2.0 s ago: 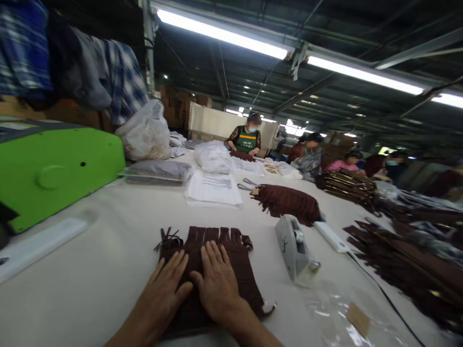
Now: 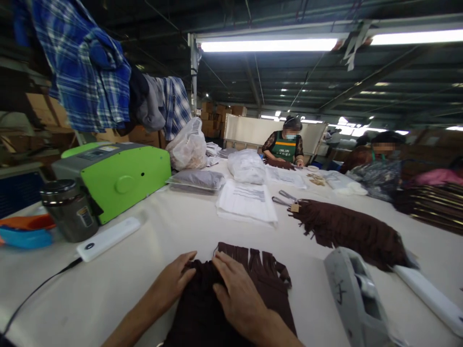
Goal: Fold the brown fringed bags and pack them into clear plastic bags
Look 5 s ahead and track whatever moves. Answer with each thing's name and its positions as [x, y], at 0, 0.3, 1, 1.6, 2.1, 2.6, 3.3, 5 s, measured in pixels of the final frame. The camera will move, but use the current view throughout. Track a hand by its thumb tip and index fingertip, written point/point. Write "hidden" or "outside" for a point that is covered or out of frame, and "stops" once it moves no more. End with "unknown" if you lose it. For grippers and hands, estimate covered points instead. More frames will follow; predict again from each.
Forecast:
brown fringed bag: [231, 301] [234, 305] [236, 303] [244, 282] [239, 300] [236, 307] [235, 310] [238, 300]
left hand: [195, 270]/[198, 254] [189, 278]/[201, 257] [184, 285]/[182, 291] [241, 242]/[237, 246] [244, 280]/[248, 285] [207, 310]/[219, 292] [194, 288]/[207, 278] unknown
right hand: [220, 289]/[212, 261] [198, 334]/[193, 299] outside/[189, 333] [262, 253]/[267, 255] [252, 283]/[251, 282] [253, 332]/[247, 317] [213, 329]/[216, 286] [281, 267]/[279, 263]

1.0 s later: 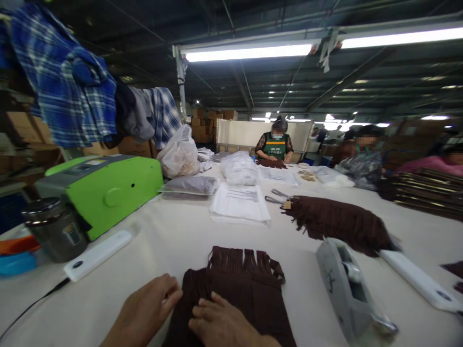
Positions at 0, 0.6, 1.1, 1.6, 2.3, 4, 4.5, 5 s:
brown fringed bag: [231, 304] [240, 282] [234, 300] [231, 307] [231, 311] [234, 301] [235, 289] [222, 289]
left hand: [178, 291]/[177, 298] [235, 243]/[232, 248] [237, 279]/[242, 284] [203, 314]/[214, 294] [189, 293]/[202, 282] unknown
right hand: outside/[185, 338] [256, 252]/[262, 254] [246, 282]/[245, 281] [247, 329]/[241, 315] [209, 332]/[211, 288] [274, 263]/[272, 260] [272, 280]/[268, 277] [274, 284]/[266, 284]

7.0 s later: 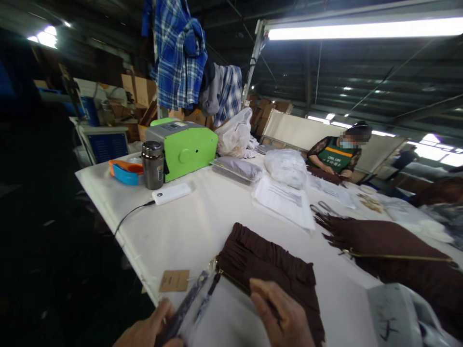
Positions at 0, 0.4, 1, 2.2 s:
right hand: [254, 300]/[249, 285] [235, 312]/[233, 293] [243, 316]/[232, 304] [252, 306]/[248, 304]

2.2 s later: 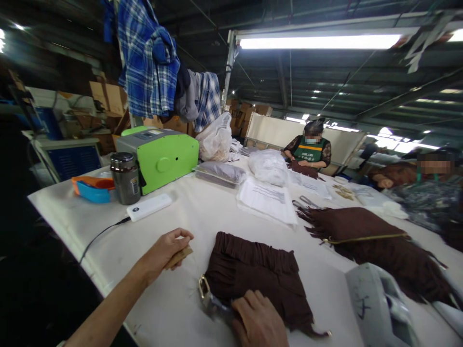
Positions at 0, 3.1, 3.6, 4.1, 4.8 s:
brown fringed bag: [257, 281] [253, 265] stops

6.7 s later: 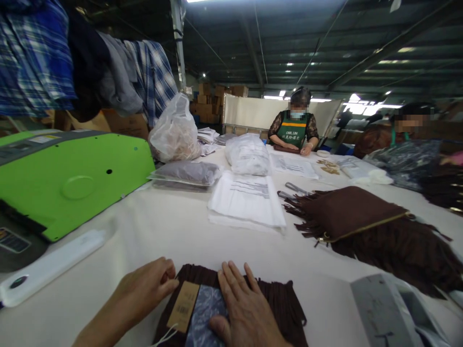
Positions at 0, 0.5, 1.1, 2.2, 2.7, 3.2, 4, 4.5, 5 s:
small gray-blue plastic packet: [210, 318] [212, 324] [233, 316] stops
clear plastic bag with printed text: [247, 200] [247, 200] [247, 200] [247, 200] [245, 196] [243, 195] [243, 196] [245, 203] [240, 217]
left hand: [172, 275]/[171, 279] [175, 292]/[171, 302] [189, 276]/[193, 247] [174, 290]/[169, 301] [240, 216]/[240, 209] [250, 215]/[249, 208] [255, 217]/[252, 212] [209, 213]/[208, 213] [205, 218]/[203, 225]
right hand: [211, 325]/[215, 274] [209, 324]/[216, 274] [284, 274]/[281, 242] [286, 290]/[279, 263] [261, 219]/[257, 220] [262, 219]/[261, 222] [263, 220]/[265, 223] [295, 237]/[294, 237] [290, 257]/[302, 255]

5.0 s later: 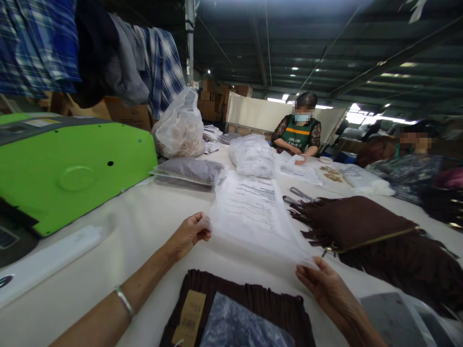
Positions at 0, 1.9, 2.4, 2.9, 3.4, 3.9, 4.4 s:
brown fringed bag: [239, 316] hidden hidden outside hidden hidden outside
small gray-blue plastic packet: [242, 328] hidden hidden outside outside outside [258, 331]
clear plastic bag with printed text: [252, 220] hidden hidden outside outside outside outside

